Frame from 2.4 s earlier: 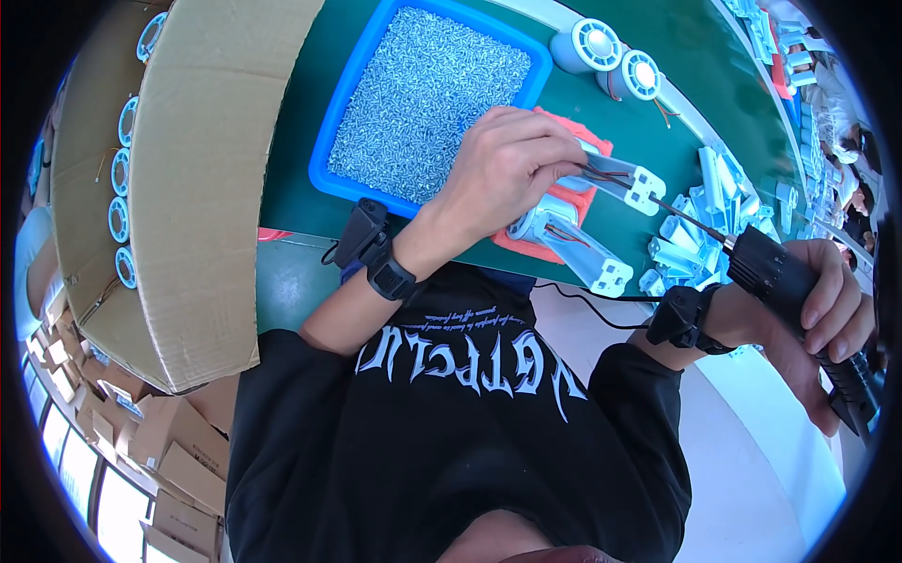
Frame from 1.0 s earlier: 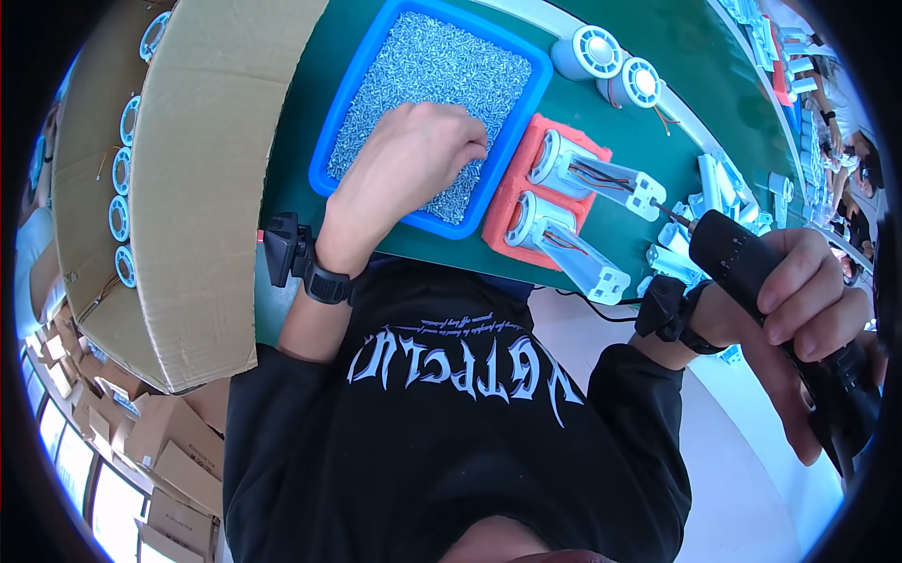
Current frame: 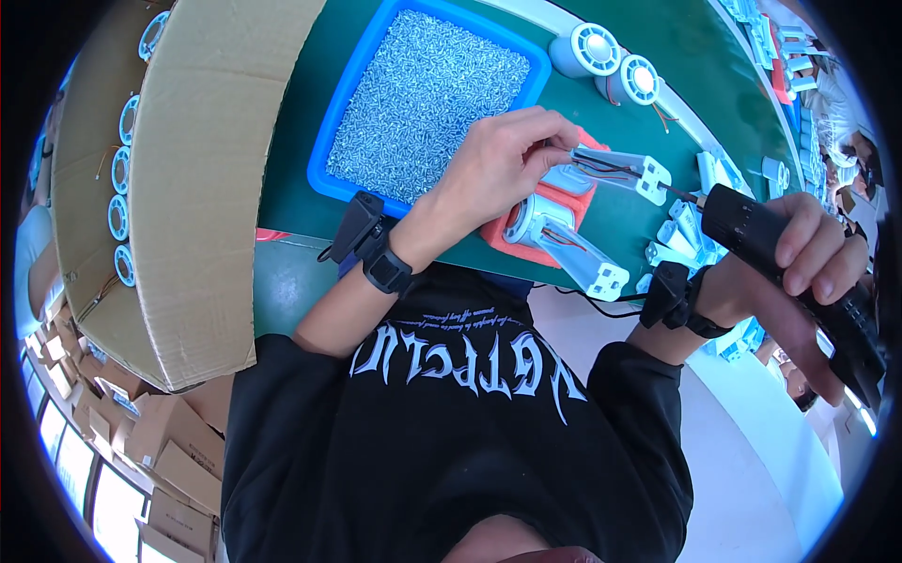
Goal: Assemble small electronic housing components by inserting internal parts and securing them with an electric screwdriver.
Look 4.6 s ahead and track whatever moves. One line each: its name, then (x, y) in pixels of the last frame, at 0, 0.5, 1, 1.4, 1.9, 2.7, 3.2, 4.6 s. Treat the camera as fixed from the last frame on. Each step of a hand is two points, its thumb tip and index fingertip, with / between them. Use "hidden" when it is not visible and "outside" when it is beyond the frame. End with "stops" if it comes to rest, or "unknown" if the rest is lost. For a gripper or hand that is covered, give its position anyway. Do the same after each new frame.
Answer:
black electric screwdriver: (782, 260) (800, 299) (788, 302) (765, 294) (761, 303) (812, 351) (599, 174) (605, 179)
light blue fan housing with attached handle: (603, 169) (601, 175) (594, 178) (592, 179) (595, 184) (592, 174) (544, 118) hidden
light blue fan housing with attached handle: (564, 242) (564, 242) (564, 242) (564, 242) (564, 242) (564, 242) (514, 164) hidden
left hand: (565, 153)/(577, 141) (567, 172)/(584, 165) (566, 184)/(590, 149) (565, 191)/(588, 154) (556, 187)/(586, 157) (545, 196)/(563, 149) (520, 214)/(523, 149) outside
right hand: (811, 422)/(844, 320) (830, 432)/(866, 369) (808, 459)/(862, 382) (787, 467)/(848, 379) (779, 464)/(852, 394) (861, 358)/(865, 279) (573, 183)/(598, 168) (588, 180)/(608, 161)

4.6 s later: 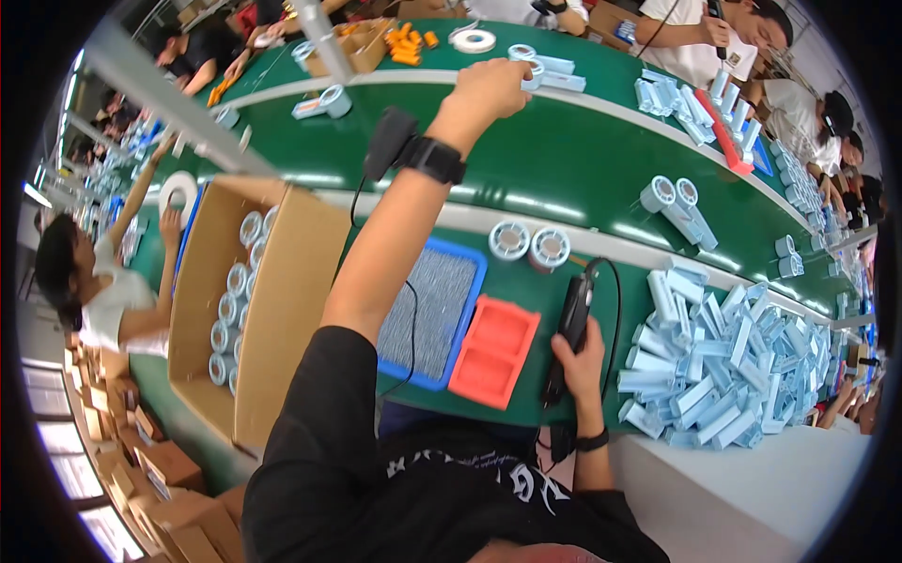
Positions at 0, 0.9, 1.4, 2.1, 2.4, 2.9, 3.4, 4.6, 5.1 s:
black electric screwdriver: (571, 331) (569, 306) (574, 313) (575, 310) (569, 311) (571, 313) (572, 309) (556, 332) (556, 332)
light blue cylindrical motor housing with wires: hidden hidden hidden hidden hidden hidden (237, 239) (448, 401) (481, 379)
light blue cylindrical motor housing with wires: hidden (280, 215) (292, 210) (257, 205) (264, 214) (287, 210) (256, 208) (596, 327) (502, 331)
left hand: (524, 98)/(523, 81) (280, 215)/(268, 195) (298, 232)/(290, 191) (265, 224)/(252, 185) (260, 230)/(255, 191) (293, 228)/(288, 194) (257, 220)/(251, 184) (480, 405)/(476, 348) (492, 394)/(491, 369)
right hand: (554, 337)/(573, 316) (559, 309)/(582, 289) (560, 316)/(584, 295) (560, 317)/(582, 297) (555, 315)/(580, 295) (557, 315)/(582, 294) (557, 316)/(582, 294) (584, 350)/(602, 304) (504, 351)/(514, 311)

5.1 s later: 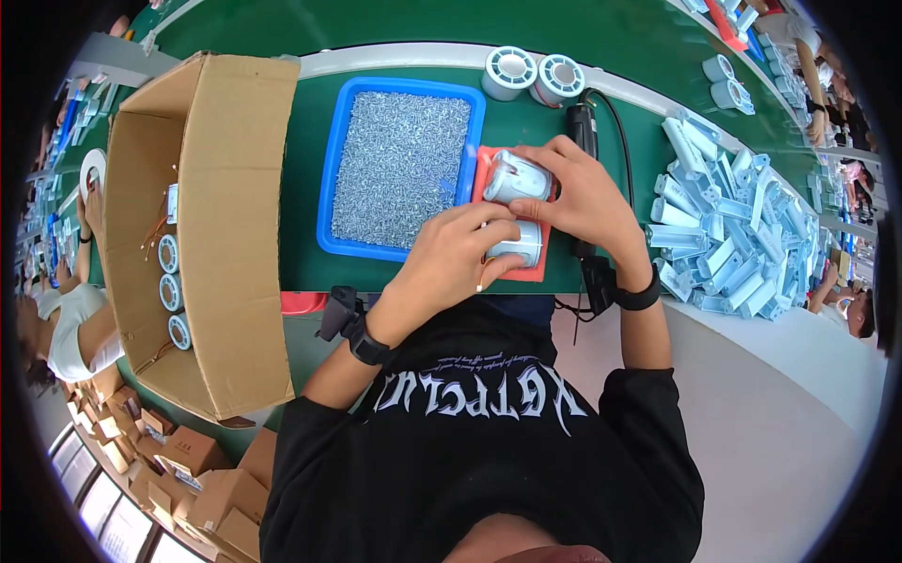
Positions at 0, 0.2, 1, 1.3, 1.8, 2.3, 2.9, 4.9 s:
light blue plastic handle shell: hidden hidden (677, 142) (661, 120) (631, 145) (646, 179) (578, 297) (515, 264)
left hand: (515, 263)/(511, 231) (516, 271)/(519, 232) (502, 277)/(512, 236) (495, 269)/(488, 207) (504, 264)/(502, 238) (526, 259)/(538, 246) (517, 252)/(527, 245) (502, 261)/(516, 216)
right hand: (520, 207)/(524, 157) (518, 209)/(519, 159) (676, 160)/(688, 134) (661, 139)/(675, 123) (626, 151)/(647, 131) (638, 200)/(654, 176) (554, 288)/(568, 248) (526, 270)/(519, 236)

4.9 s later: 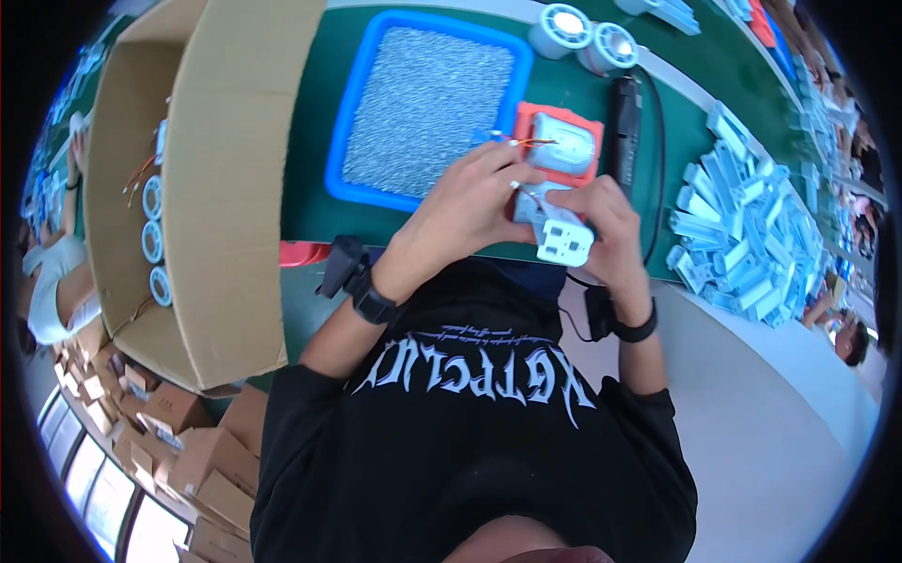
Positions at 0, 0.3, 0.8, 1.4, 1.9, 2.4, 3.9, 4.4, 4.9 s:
black electric screwdriver: (624, 141) (624, 141) (624, 141) (624, 141) (624, 141) (624, 141) (624, 141) (633, 137) (779, 241)
light blue plastic handle shell: (557, 229) (581, 236) stops
light blue plastic handle shell: hidden (730, 122) (721, 102) (662, 153) (674, 160) (602, 137) (590, 145) (599, 147) (599, 147)
left hand: (526, 225)/(548, 178) (503, 207)/(503, 153) (548, 157)/(566, 149) (569, 149)/(574, 141) (567, 160)/(576, 150) (541, 157)/(556, 120) (548, 177)/(552, 128) (446, 182)/(452, 167) (455, 162)/(450, 163)
right hand: (551, 237)/(551, 200) (685, 164)/(694, 135) (728, 100)/(718, 83) (676, 150)/(635, 91) (641, 188)/(697, 141) (581, 163)/(605, 118) (572, 174)/(575, 140) (608, 149)/(639, 119) (754, 259)/(770, 176)

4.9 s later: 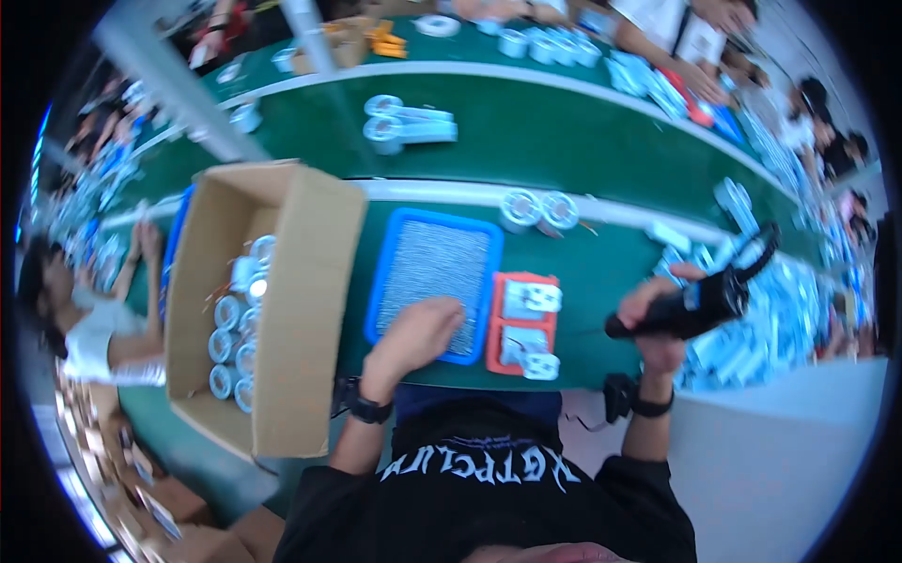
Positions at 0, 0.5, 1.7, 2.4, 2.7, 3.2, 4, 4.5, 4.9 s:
black electric screwdriver: (686, 308) (791, 362) (740, 392) (696, 360) (696, 357) (696, 357) (658, 381) (658, 365) (683, 364)
light blue plastic handle shell: (536, 360) (536, 360) (544, 346) (563, 352) (563, 354) (563, 354) (571, 352) stops
left hand: (458, 320)/(455, 321) (498, 337)/(498, 334) (521, 344)/(520, 340) (531, 349)/(531, 342) (532, 350)/(534, 347) (530, 356)/(531, 348) (461, 335)/(464, 327) (514, 346)/(519, 341) (527, 343)/(530, 337)
right hand: (666, 331)/(675, 264) (834, 408)/(843, 317) (820, 476)/(844, 413) (772, 436)/(770, 334) (779, 439)/(761, 341) (779, 430)/(773, 329) (732, 467)/(708, 376) (741, 447)/(682, 378) (749, 445)/(741, 361)

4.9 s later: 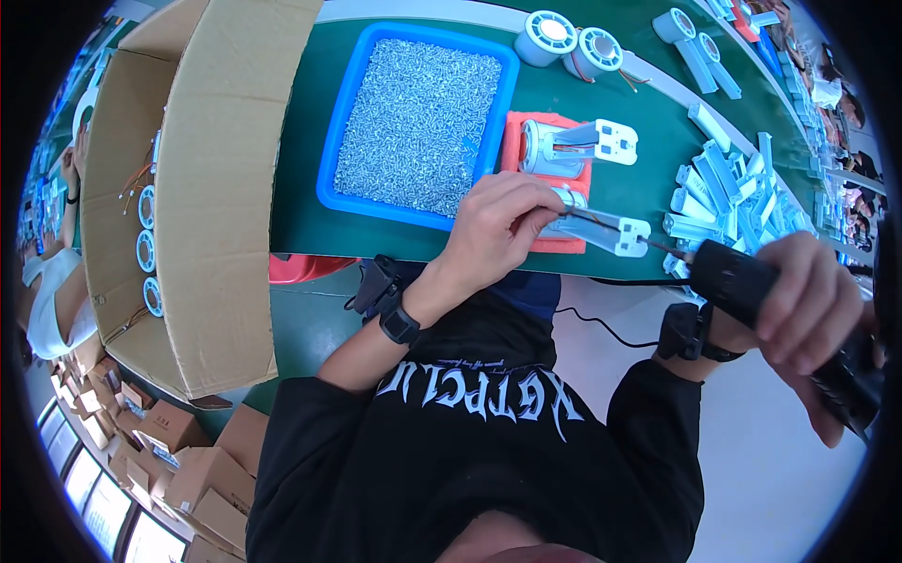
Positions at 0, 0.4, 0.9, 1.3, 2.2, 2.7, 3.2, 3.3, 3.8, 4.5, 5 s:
black electric screwdriver: (782, 312) (803, 309) (779, 310) (762, 308) (791, 306) (801, 298) (800, 305) (801, 307) (770, 319) (757, 312) (776, 283)
left hand: (547, 212)/(554, 203) (550, 224)/(556, 216) (489, 181)/(492, 167) (458, 177)/(458, 171) (520, 210)/(521, 195) (539, 230)/(541, 218) (542, 220)/(550, 211) (545, 221)/(555, 210) (521, 210)/(529, 194) (549, 219)/(551, 202) (545, 215)/(548, 204)
right hand: (811, 442)/(857, 355) (840, 425)/(874, 349) unknown

